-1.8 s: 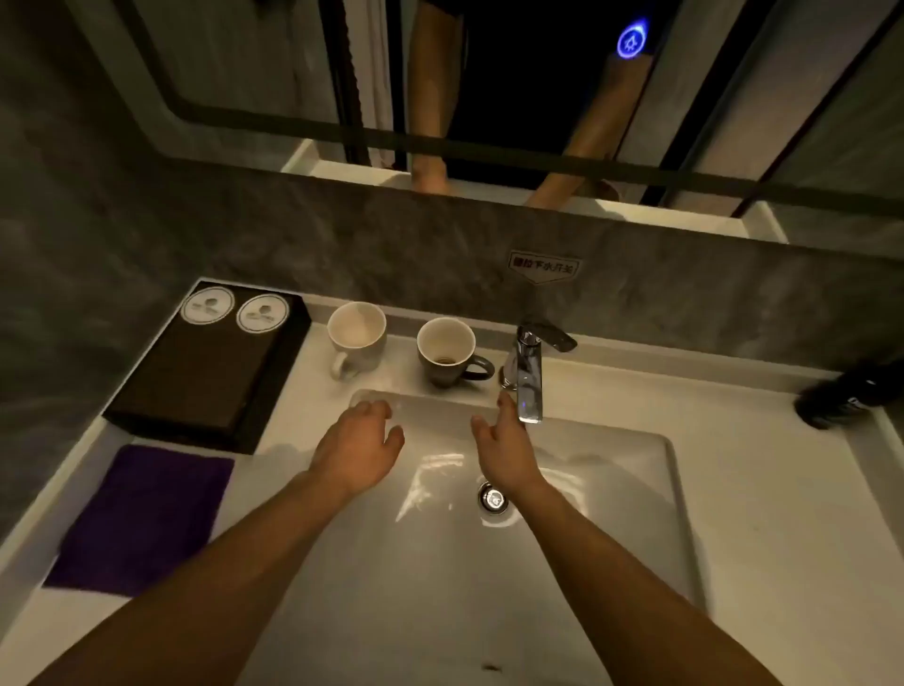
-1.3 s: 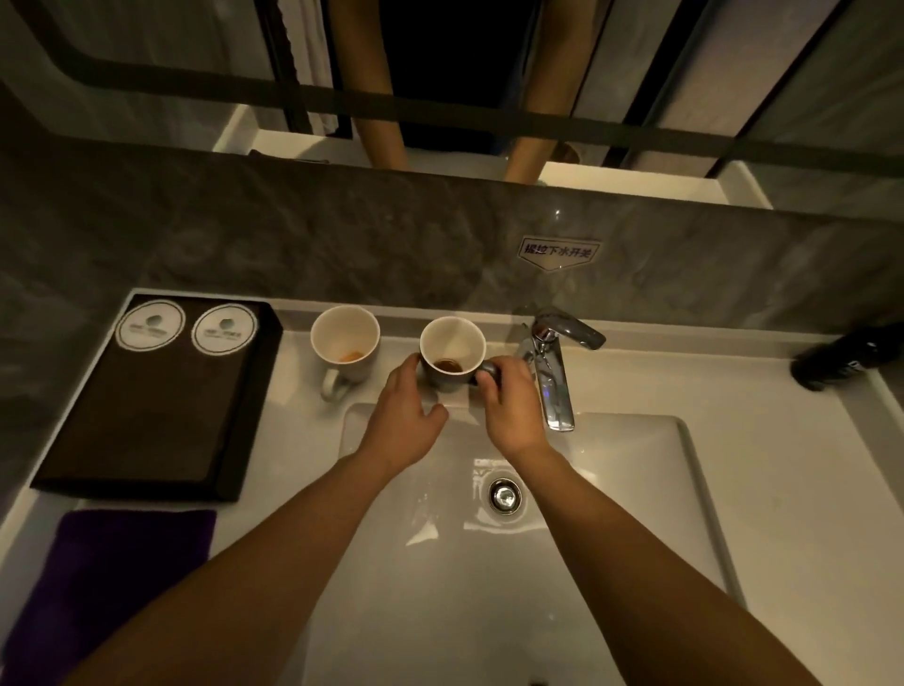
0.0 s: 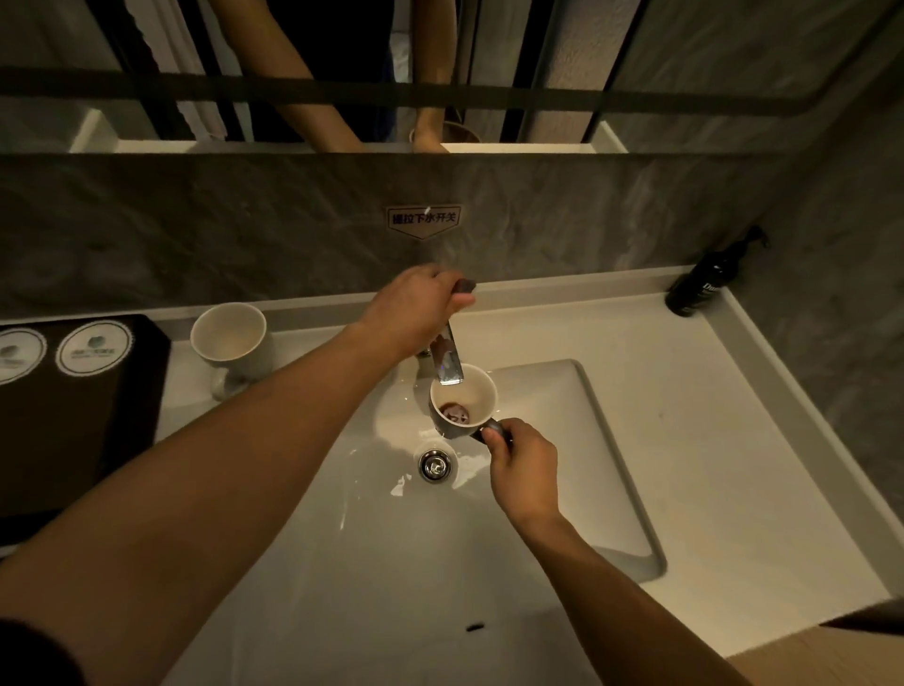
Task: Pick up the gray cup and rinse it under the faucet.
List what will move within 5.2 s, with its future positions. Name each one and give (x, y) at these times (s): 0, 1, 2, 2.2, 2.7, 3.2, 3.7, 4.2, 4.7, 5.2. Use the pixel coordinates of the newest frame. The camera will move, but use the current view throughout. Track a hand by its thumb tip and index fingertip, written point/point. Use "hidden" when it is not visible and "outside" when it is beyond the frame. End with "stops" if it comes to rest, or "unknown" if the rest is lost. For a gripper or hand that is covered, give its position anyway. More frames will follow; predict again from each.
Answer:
gray cup: (463, 403) (449, 423) (447, 426) (443, 434) (446, 447) (463, 424) (453, 423) (452, 425) (462, 427) (447, 432)
chrome faucet lever: (455, 287) (436, 277) stops
left hand: (471, 295)/(458, 279) (282, 491)/(243, 444) (340, 460)/(305, 427) (451, 429)/(431, 407) (456, 433)/(437, 408) (459, 391)/(453, 413) (437, 402)/(446, 404) (437, 403)/(447, 404) (436, 401)/(457, 408) (412, 397)/(429, 409)
right hand: (490, 426)/(489, 436) (485, 438)/(483, 448) (486, 428)/(482, 437) (483, 428)/(478, 438) (488, 419)/(479, 434) (464, 421)/(468, 399) (475, 396)/(473, 406) (476, 391)/(468, 413) (488, 410)/(474, 432) (481, 320)/(454, 267)

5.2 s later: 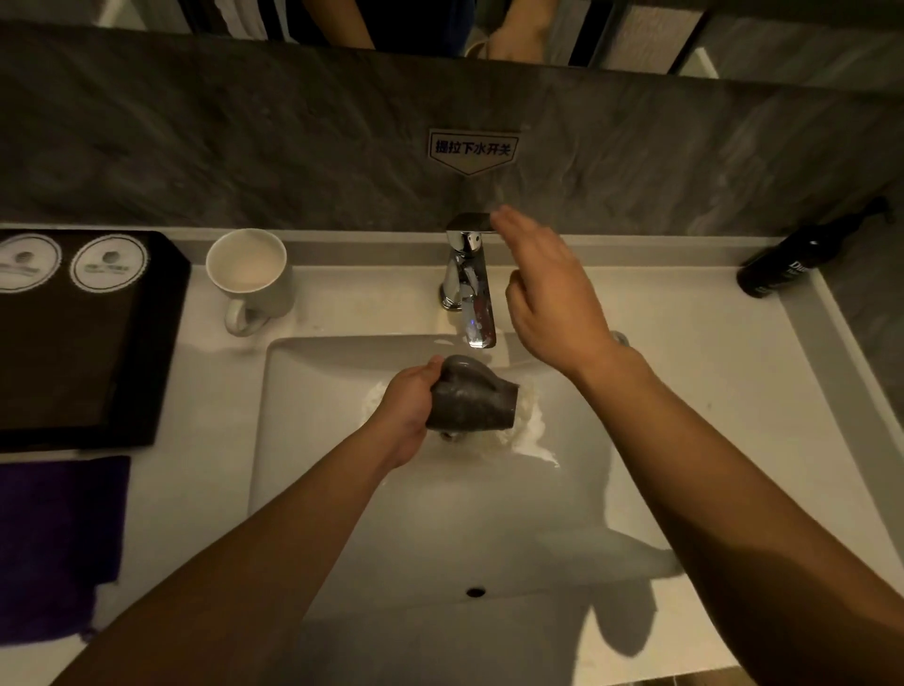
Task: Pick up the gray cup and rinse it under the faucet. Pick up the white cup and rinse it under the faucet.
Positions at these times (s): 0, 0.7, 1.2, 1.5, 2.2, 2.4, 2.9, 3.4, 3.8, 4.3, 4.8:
gray cup: (470, 396) (459, 408) (404, 372) (371, 325) (373, 268) stops
white cup: (251, 276) (251, 276) (251, 276) (251, 276) (251, 276) (251, 276) (253, 271) (297, 317) (439, 384) (477, 356) (477, 373)
chrome faucet lever: (476, 222) (492, 235) (492, 235) (492, 235) (492, 235) (492, 235) (492, 235) (492, 235) (492, 235) (496, 228) (479, 222)
left hand: (436, 354)/(453, 369) (444, 359)/(461, 385) (341, 364)/(339, 350) (267, 402)/(228, 357) (268, 407)/(227, 362) (267, 407)/(227, 362) (244, 403)/(234, 367) (245, 405)/(232, 367) (412, 299)/(405, 272) (514, 237)/(510, 204) (422, 343)/(428, 334)
right hand: (525, 278)/(502, 212) (465, 394)/(473, 399) (437, 402)/(439, 410) (406, 366)/(406, 371) (399, 308)/(401, 317) (392, 319)/(414, 317) (216, 307)/(239, 328) (328, 350)/(331, 368) (473, 414)/(471, 430) (517, 378)/(514, 390) (524, 387)/(523, 401)

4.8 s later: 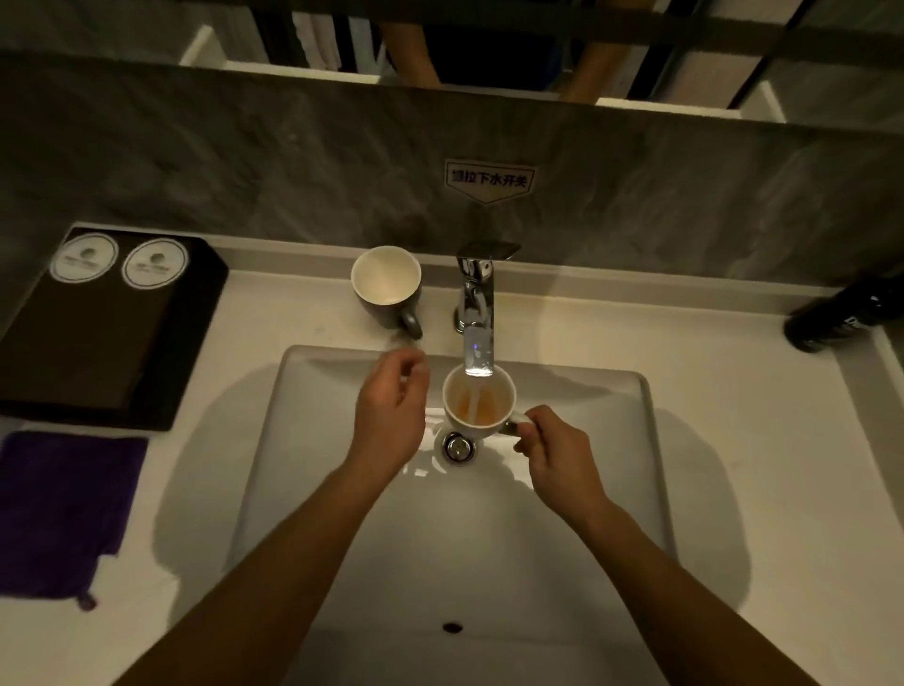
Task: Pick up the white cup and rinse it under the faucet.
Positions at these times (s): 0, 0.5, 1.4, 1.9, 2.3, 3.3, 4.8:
white cup: (479, 400) (466, 404) (469, 417) (484, 410) (494, 413) (483, 413) (439, 423)
left hand: (421, 365)/(429, 356) (433, 379)/(456, 387) (466, 387)/(461, 378) (472, 371)/(467, 385) (460, 387)/(471, 408) (464, 371)/(480, 386) (436, 400)/(428, 425)
right hand: (525, 420)/(523, 435) (512, 419)/(511, 436) (524, 398)/(517, 418) (510, 391)/(490, 401) (511, 390)/(489, 410) (523, 377)/(504, 403) (433, 437)/(448, 451)

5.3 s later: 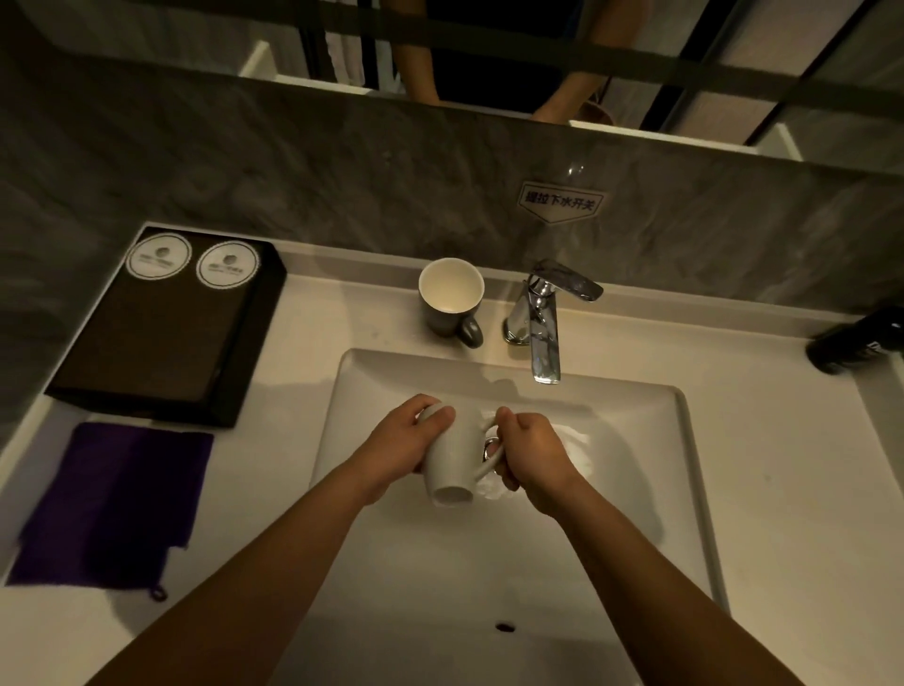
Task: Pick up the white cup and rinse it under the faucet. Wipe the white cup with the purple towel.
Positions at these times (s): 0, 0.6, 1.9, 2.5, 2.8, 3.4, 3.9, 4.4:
white cup: (456, 453) (402, 357) (373, 294) (373, 294) (373, 294) (373, 294) (374, 293) (363, 306)
purple towel: (116, 504) (116, 504) (116, 504) (125, 482) (152, 477) (389, 397) (472, 413) (464, 404)
left hand: (454, 407)/(452, 418) (394, 362)/(385, 329) (257, 441)/(253, 422) (146, 491)/(132, 465) (80, 492)/(118, 488) (356, 371)/(384, 362) (407, 325)/(401, 325) (349, 329)/(367, 341)
right hand: (506, 413)/(492, 440) (442, 365)/(440, 387) (385, 380)/(397, 368) (305, 450)/(312, 440) (336, 424)/(336, 419) (399, 353)/(372, 363) (473, 394)/(468, 380) (460, 384)/(459, 367)

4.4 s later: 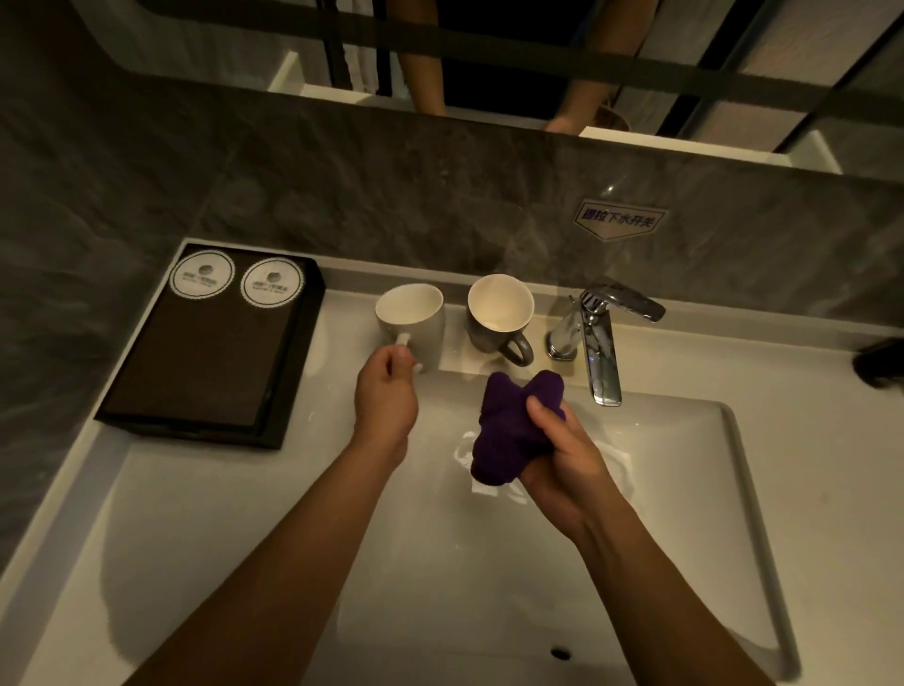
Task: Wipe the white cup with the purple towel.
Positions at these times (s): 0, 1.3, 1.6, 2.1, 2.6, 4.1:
white cup: (411, 324) (479, 416) (497, 442) (522, 450) (510, 459) (472, 442)
purple towel: (514, 424) (519, 436) (550, 461) (582, 495) (564, 480) (527, 464)
left hand: (402, 349)/(419, 361) (441, 416)/(459, 451) (451, 433)/(473, 468) (480, 422)/(499, 395) (510, 405)/(505, 444) (451, 393)/(476, 438)
right hand: (521, 408)/(516, 389) (478, 441)/(533, 376) (552, 411)/(542, 385) (594, 407)/(536, 425) (568, 412)/(537, 410) (506, 450)/(538, 373)

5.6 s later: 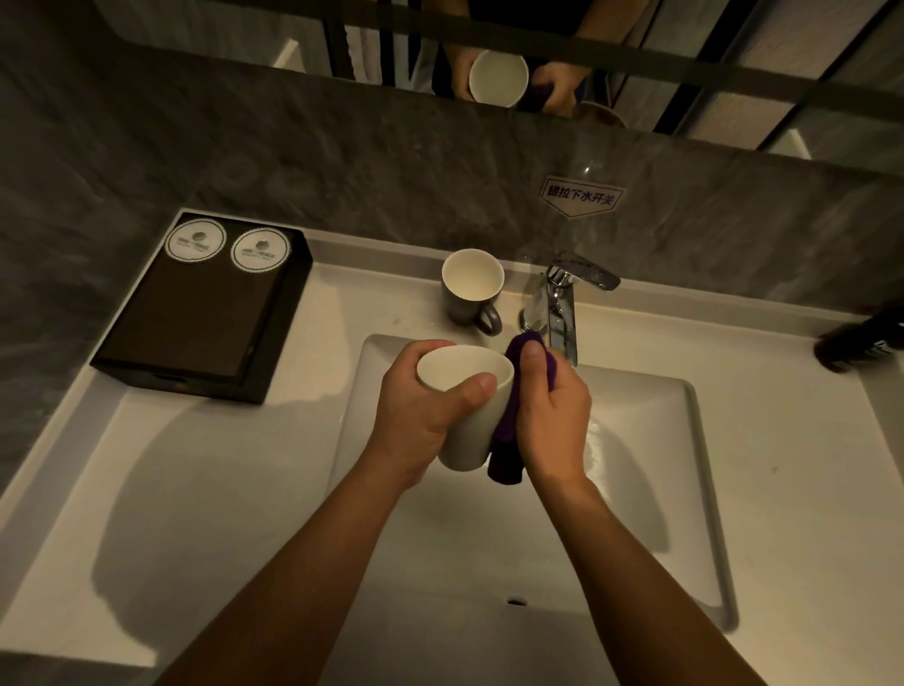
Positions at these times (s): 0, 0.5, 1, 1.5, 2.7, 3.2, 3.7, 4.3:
white cup: (466, 403) (460, 399) (449, 388) (446, 384) (467, 414) (451, 397) stops
purple towel: (518, 403) (526, 386) (523, 292) (472, 340) (495, 399) (499, 427) (505, 401) (509, 383)
left hand: (490, 382)/(460, 344) (494, 412)/(459, 357) (477, 427)/(445, 339) (476, 428)/(447, 338) (506, 474)/(478, 369) (423, 348)/(444, 377) (420, 354)/(428, 359) (428, 331)/(455, 372)
right hand: (533, 343)/(508, 362) (526, 344)/(513, 352) (523, 274)/(562, 241) (477, 324)/(502, 271) (459, 404)/(479, 395) (465, 428)/(481, 421) (494, 423)/(478, 382) (493, 391)/(501, 387)

